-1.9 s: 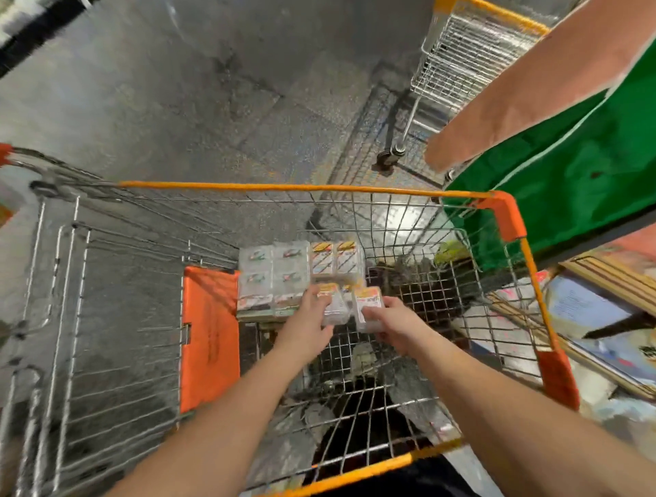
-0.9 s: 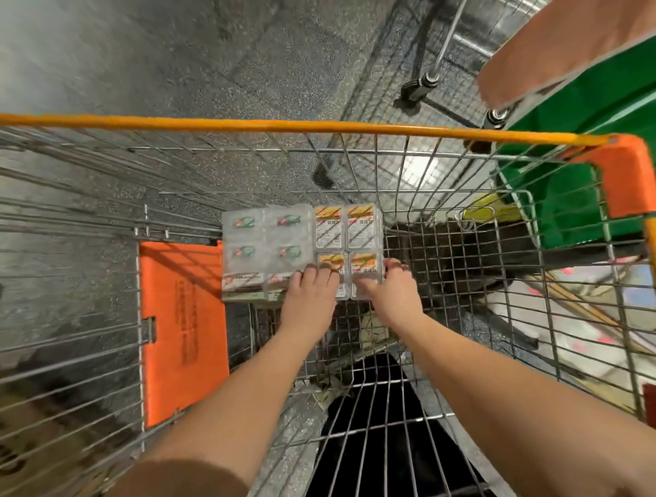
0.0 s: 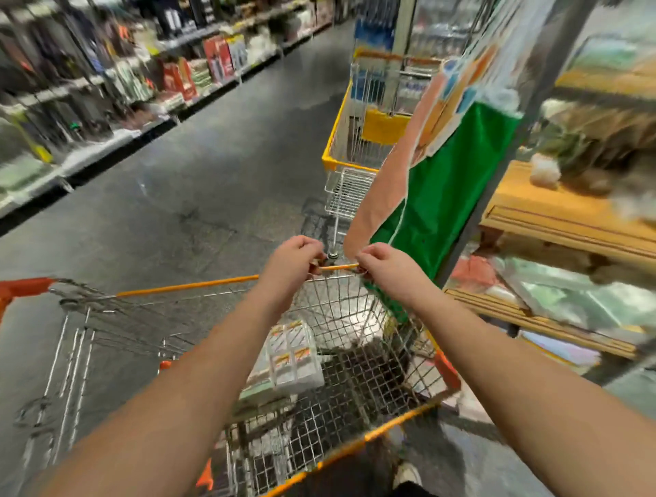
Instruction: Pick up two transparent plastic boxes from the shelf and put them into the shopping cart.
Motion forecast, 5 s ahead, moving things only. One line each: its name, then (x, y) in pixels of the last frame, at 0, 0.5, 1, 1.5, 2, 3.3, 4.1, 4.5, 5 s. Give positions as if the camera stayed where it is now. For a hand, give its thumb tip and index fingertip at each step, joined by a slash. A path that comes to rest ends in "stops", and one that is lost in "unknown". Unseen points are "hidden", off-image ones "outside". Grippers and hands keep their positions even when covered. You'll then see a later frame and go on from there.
large clear box with green label: hidden outside outside outside outside (448, 218) (220, 369) (227, 363) (222, 357)
large clear box with green label: hidden outside outside outside outside (504, 269) (270, 357) (260, 351) (253, 348)
left hand: (320, 247)/(324, 252) (543, 229)/(551, 238) outside outside outside (447, 199)/(471, 203) (211, 375)/(215, 374) (219, 374)/(211, 366) (206, 376)/(198, 372)
right hand: (358, 253)/(354, 262) (574, 242)/(563, 247) outside outside outside (515, 255)/(480, 268) (273, 357)/(274, 357) (266, 351)/(272, 350) (259, 356)/(271, 344)

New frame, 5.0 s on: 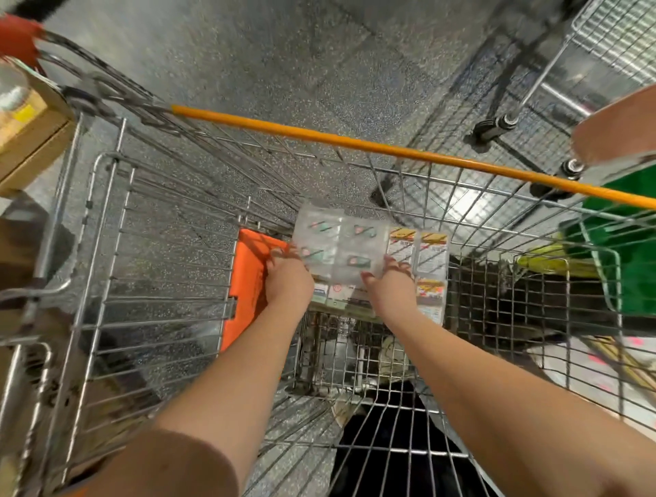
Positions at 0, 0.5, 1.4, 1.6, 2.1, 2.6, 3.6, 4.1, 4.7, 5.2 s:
large clear box with green label: outside outside outside outside outside outside outside (491, 348) (315, 285) (311, 250)
large clear box with green label: outside outside outside outside outside outside outside outside (395, 298) (359, 258)
left hand: (292, 267)/(282, 254) (300, 265)/(300, 255) unknown

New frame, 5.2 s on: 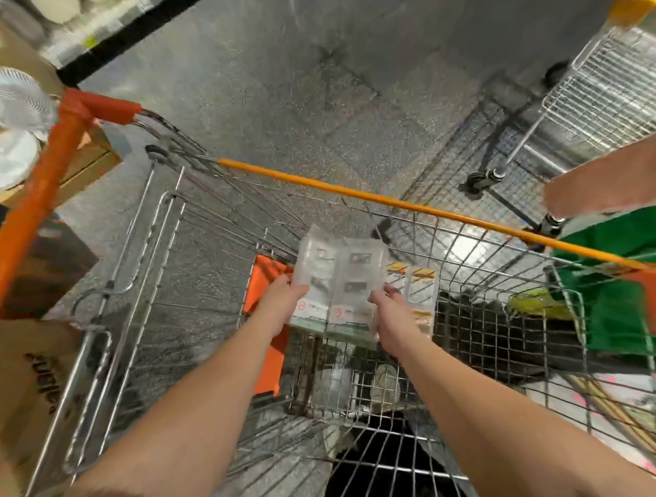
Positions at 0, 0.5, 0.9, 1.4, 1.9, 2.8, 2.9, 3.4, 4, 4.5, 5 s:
large clear box with green label: outside outside outside outside outside outside outside outside outside (379, 373) (301, 286)
large clear box with green label: hidden hidden hidden hidden hidden outside outside outside outside outside (360, 323)
left hand: (307, 286)/(302, 282) (304, 283)/(297, 284) (297, 284)/(293, 283) (435, 296)/(443, 302) outside outside outside outside outside (377, 386)/(370, 366) (295, 315)/(280, 281)
right hand: (368, 295)/(372, 286) (357, 295)/(365, 301) (353, 282)/(376, 285) (503, 324)/(482, 335) outside outside outside outside outside (481, 482)/(448, 367) (375, 362)/(318, 328)

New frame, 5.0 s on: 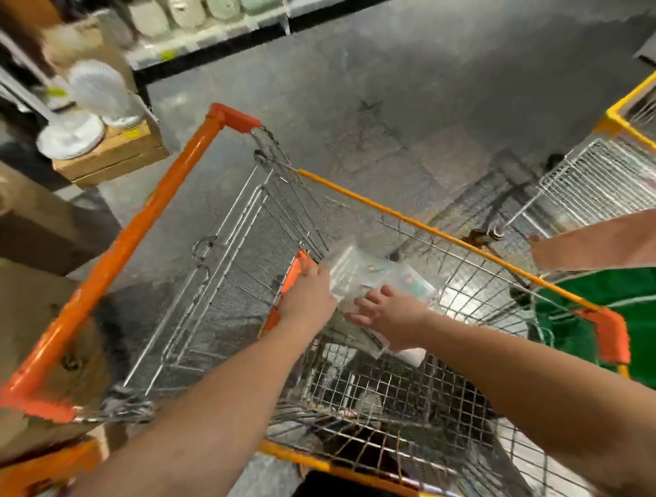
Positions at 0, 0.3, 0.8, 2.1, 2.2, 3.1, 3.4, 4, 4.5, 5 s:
large clear box with green label: (384, 302) (384, 291) (363, 289) (360, 293) stops
left hand: (329, 295)/(321, 268) (330, 287)/(332, 270) (314, 293)/(311, 286) (562, 287)/(567, 293) outside outside outside outside unknown
right hand: (385, 343)/(345, 308) (377, 323)/(340, 311) (361, 339)/(358, 304) (585, 330)/(572, 313) outside outside outside outside unknown

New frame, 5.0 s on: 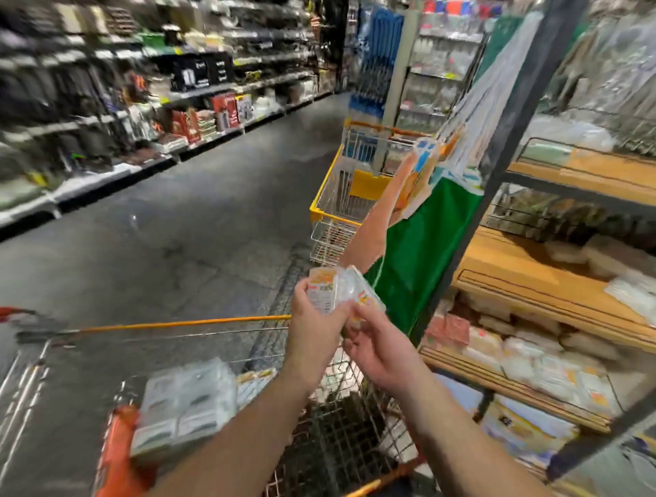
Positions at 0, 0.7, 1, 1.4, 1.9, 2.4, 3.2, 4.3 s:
small clear box with orange label: (324, 290) (237, 383) (244, 383) (248, 378) (244, 379) stops
small clear box with orange label: (359, 294) (288, 382) (282, 384) (273, 382) (268, 386) stops
left hand: (350, 300)/(314, 279) (252, 386)/(228, 387) (260, 386)/(235, 381) (258, 387)/(238, 379) (252, 391)/(249, 390) (248, 384)/(249, 381) (387, 285)/(398, 284) (642, 306)/(646, 299)
right hand: (353, 300)/(345, 299) (286, 381)/(296, 382) (279, 372)/(289, 371) (273, 379)/(283, 369) (271, 387)/(275, 370) (271, 370)/(284, 377) (423, 295)/(413, 307) outside

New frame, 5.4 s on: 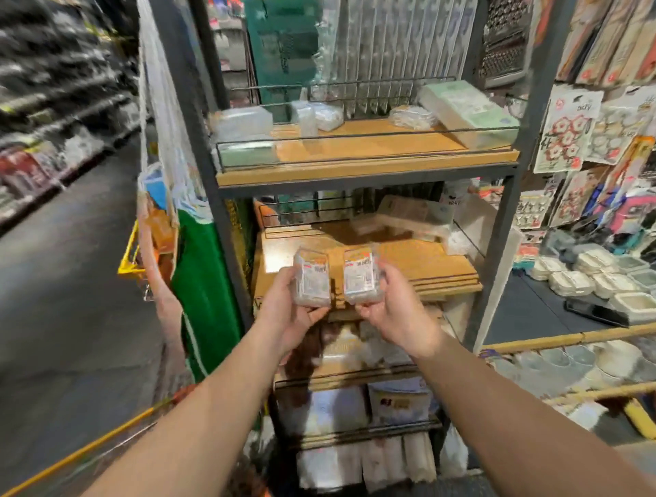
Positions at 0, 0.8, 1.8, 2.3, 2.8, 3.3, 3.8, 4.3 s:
small clear box with orange label: (312, 278) outside outside outside outside hidden hidden hidden
small clear box with orange label: (361, 274) outside outside outside outside outside hidden hidden
left hand: (301, 268)/(322, 266) outside outside outside outside outside (262, 322)/(272, 327) (395, 227)/(398, 236)
right hand: (374, 263)/(353, 264) outside outside outside outside outside (308, 314)/(304, 319) (434, 233)/(425, 235)

